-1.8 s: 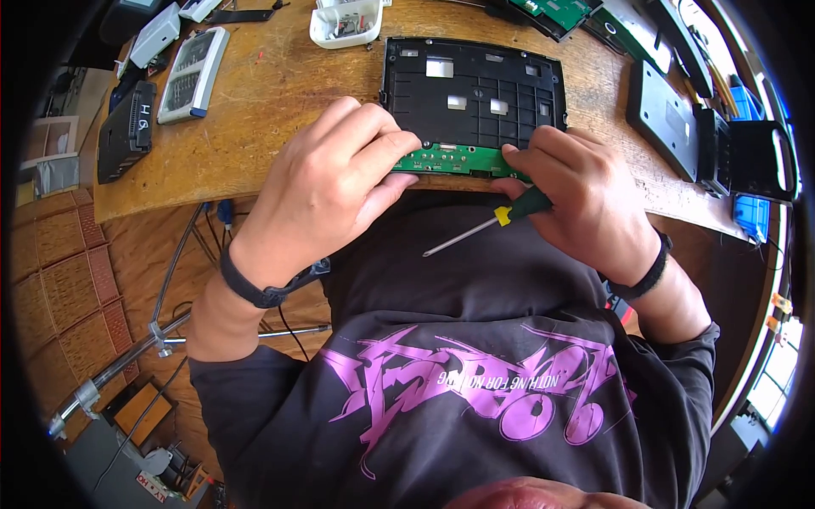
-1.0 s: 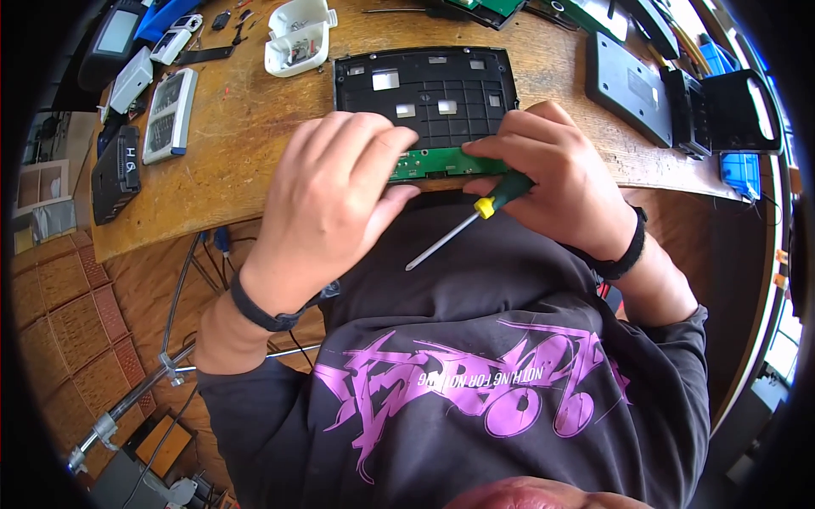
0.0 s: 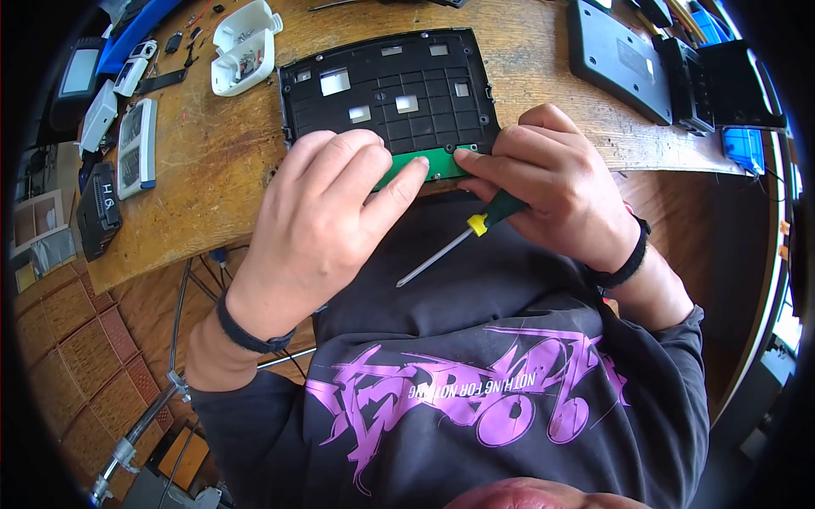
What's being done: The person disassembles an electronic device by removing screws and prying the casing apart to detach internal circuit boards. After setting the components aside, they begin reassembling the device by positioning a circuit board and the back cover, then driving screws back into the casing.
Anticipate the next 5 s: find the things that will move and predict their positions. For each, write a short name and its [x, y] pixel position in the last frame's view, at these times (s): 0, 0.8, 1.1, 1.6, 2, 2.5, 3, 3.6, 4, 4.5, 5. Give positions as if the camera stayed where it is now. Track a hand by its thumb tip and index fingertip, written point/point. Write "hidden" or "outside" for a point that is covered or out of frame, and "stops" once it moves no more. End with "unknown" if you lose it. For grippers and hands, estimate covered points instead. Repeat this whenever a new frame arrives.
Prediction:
green and yellow screwdriver: [479, 224] [491, 222] [563, 117] [579, 101] [566, 103] [560, 94] [540, 81] outside [281, 17] [263, 24] [267, 24]
narrow green circuit board: [392, 169] [411, 162] [415, 162] [447, 160] [451, 160] [384, 173] [378, 175] [447, 159] [439, 155] hidden hidden
left hand: [381, 200]/[403, 165] [395, 205]/[442, 156] [394, 205]/[438, 157] [398, 207]/[444, 154] [402, 207]/[439, 155] [404, 207]/[423, 159] [411, 208]/[424, 168] [400, 203]/[404, 170] [387, 190]/[378, 176] [389, 198]/[386, 180] [390, 204]/[383, 188]
right hand: [485, 191]/[471, 162] [488, 193]/[476, 160] [532, 124]/[534, 106] [539, 105]/[548, 115] [530, 113]/[533, 106] [529, 113]/[533, 98] [511, 104]/[515, 77] [449, 22]/outside [314, 13]/outside [287, 16]/outside [292, 16]/outside

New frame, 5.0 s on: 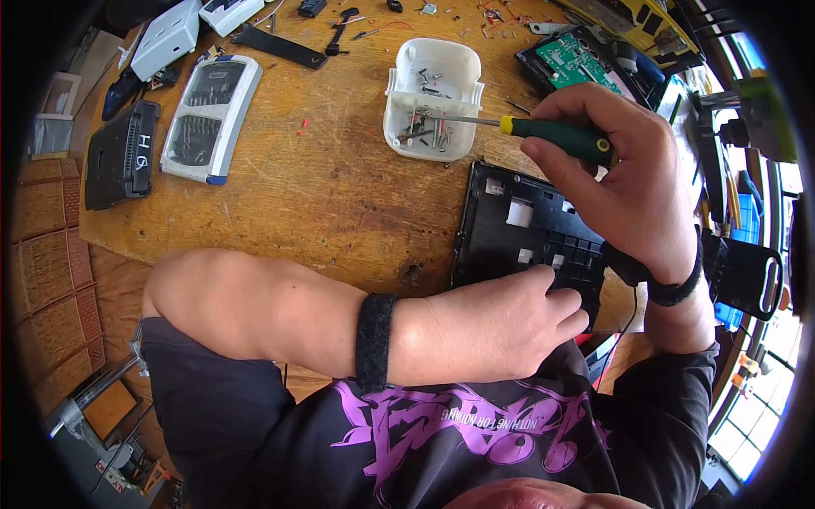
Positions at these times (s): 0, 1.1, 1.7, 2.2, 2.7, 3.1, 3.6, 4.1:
green and yellow screwdriver: [508, 125] [527, 131] [537, 132] [552, 117] [534, 106] [530, 108] [552, 108] [658, 197]
small silver screw: hidden hidden hidden hidden [458, 131] [457, 133] [465, 129] [551, 192]
left hand: [515, 338]/[513, 323] [523, 344]/[516, 331] stops
right hand: [543, 147]/[549, 121] [560, 153]/[569, 129] [575, 157]/[582, 125] [577, 137]/[587, 104] [563, 97]/[555, 70] [557, 103]/[550, 79] [589, 98]/[579, 78] [708, 204]/[683, 166]

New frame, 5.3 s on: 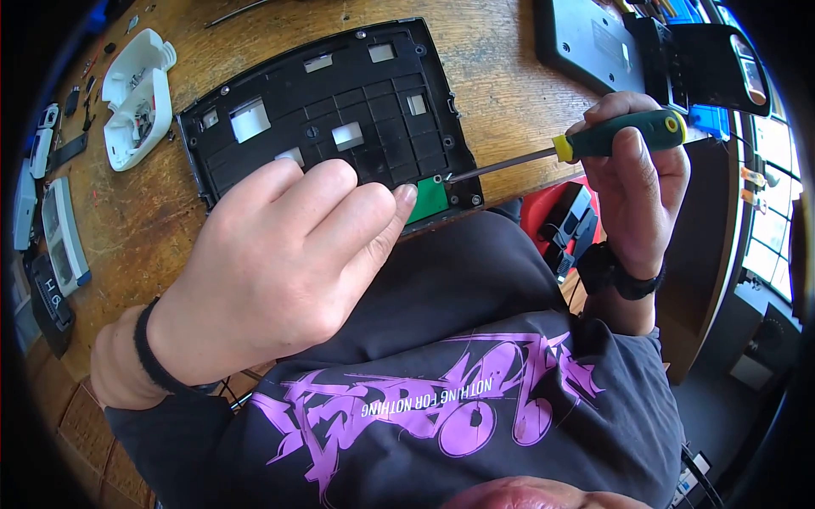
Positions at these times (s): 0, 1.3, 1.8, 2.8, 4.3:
green and yellow screwdriver: [565, 149] [549, 146] [553, 149] [544, 191] [578, 179]
small silver screw: [447, 178] [437, 179] [437, 187] [445, 199] [447, 177]
left hand: [334, 257]/[407, 190] [340, 238]/[393, 192] [329, 248]/[398, 188] [331, 255]/[400, 185] [332, 241]/[400, 182]
right hand: [624, 128]/[590, 109] [605, 125]/[573, 104] [609, 130]/[576, 110] [575, 226]/[578, 140] [627, 208]/[626, 136]

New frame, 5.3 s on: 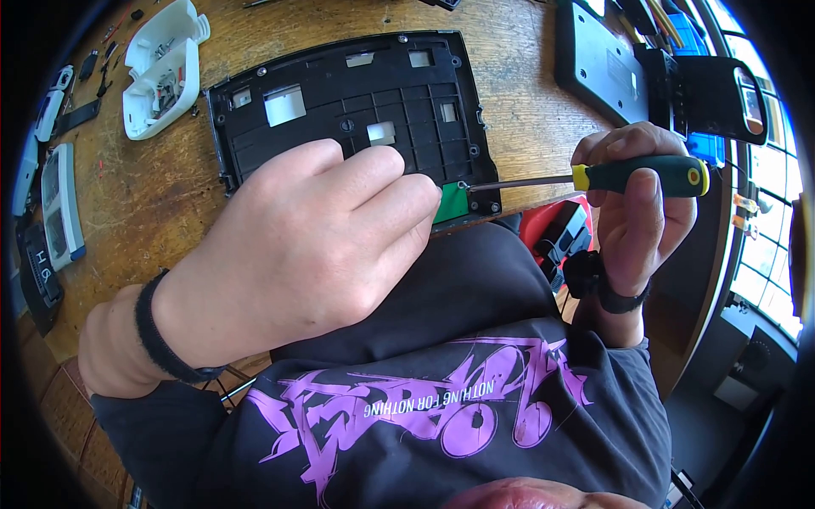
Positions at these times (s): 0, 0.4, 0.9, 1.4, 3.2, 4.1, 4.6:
green and yellow screwdriver: [582, 178] [579, 176] [578, 175] [582, 173] [578, 168] [574, 171] [560, 183]
right hand: [640, 181]/[606, 149] [637, 174]/[605, 145] [638, 169]/[606, 136] [644, 171]/[610, 136] [640, 164]/[612, 129] [630, 167]/[606, 143] [581, 169]/[601, 151]

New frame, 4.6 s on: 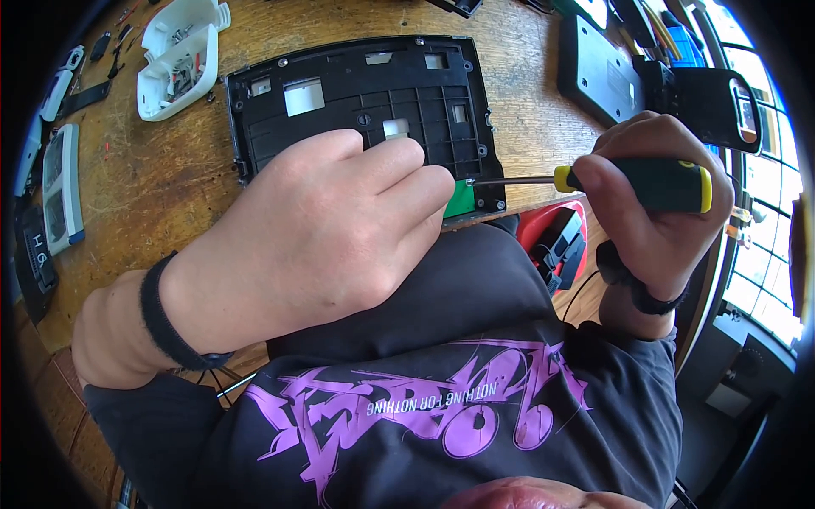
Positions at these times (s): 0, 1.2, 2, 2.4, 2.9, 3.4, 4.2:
green and yellow screwdriver: [565, 179] [581, 188] [573, 185] [575, 181] [577, 181] [575, 179] hidden
right hand: [585, 167]/[603, 151] [617, 164]/[666, 132] [608, 165]/[661, 128] [612, 157]/[657, 122] stops

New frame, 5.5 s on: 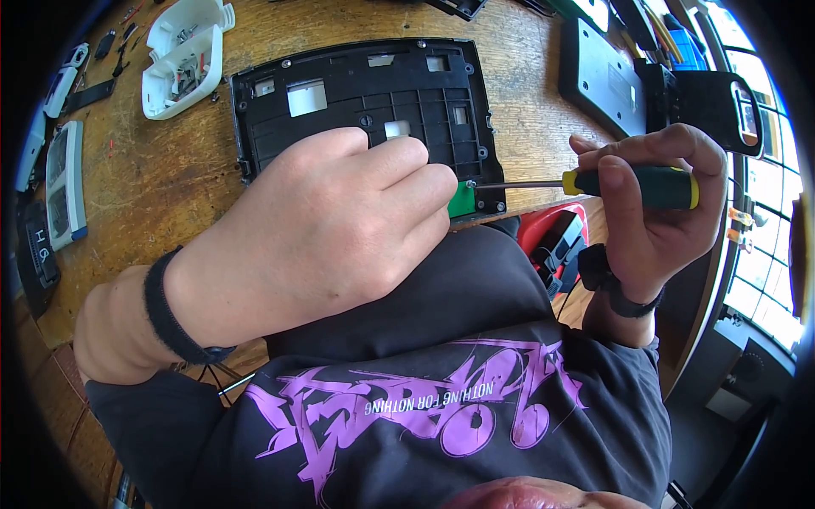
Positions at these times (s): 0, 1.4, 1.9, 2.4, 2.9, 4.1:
green and yellow screwdriver: [572, 183] [574, 173] [571, 172] [567, 172] [548, 181] [556, 175]
left hand: [367, 240]/[420, 197] [369, 237]/[419, 195] [369, 244]/[421, 195] [369, 242]/[425, 197] [364, 249]/[423, 198] [378, 243]/[447, 196]
right hand: [612, 153]/[653, 118] [614, 143]/[656, 107] [613, 145]/[648, 103] [618, 170]/[625, 126] [567, 211]/[606, 147] [595, 154]/[612, 138]

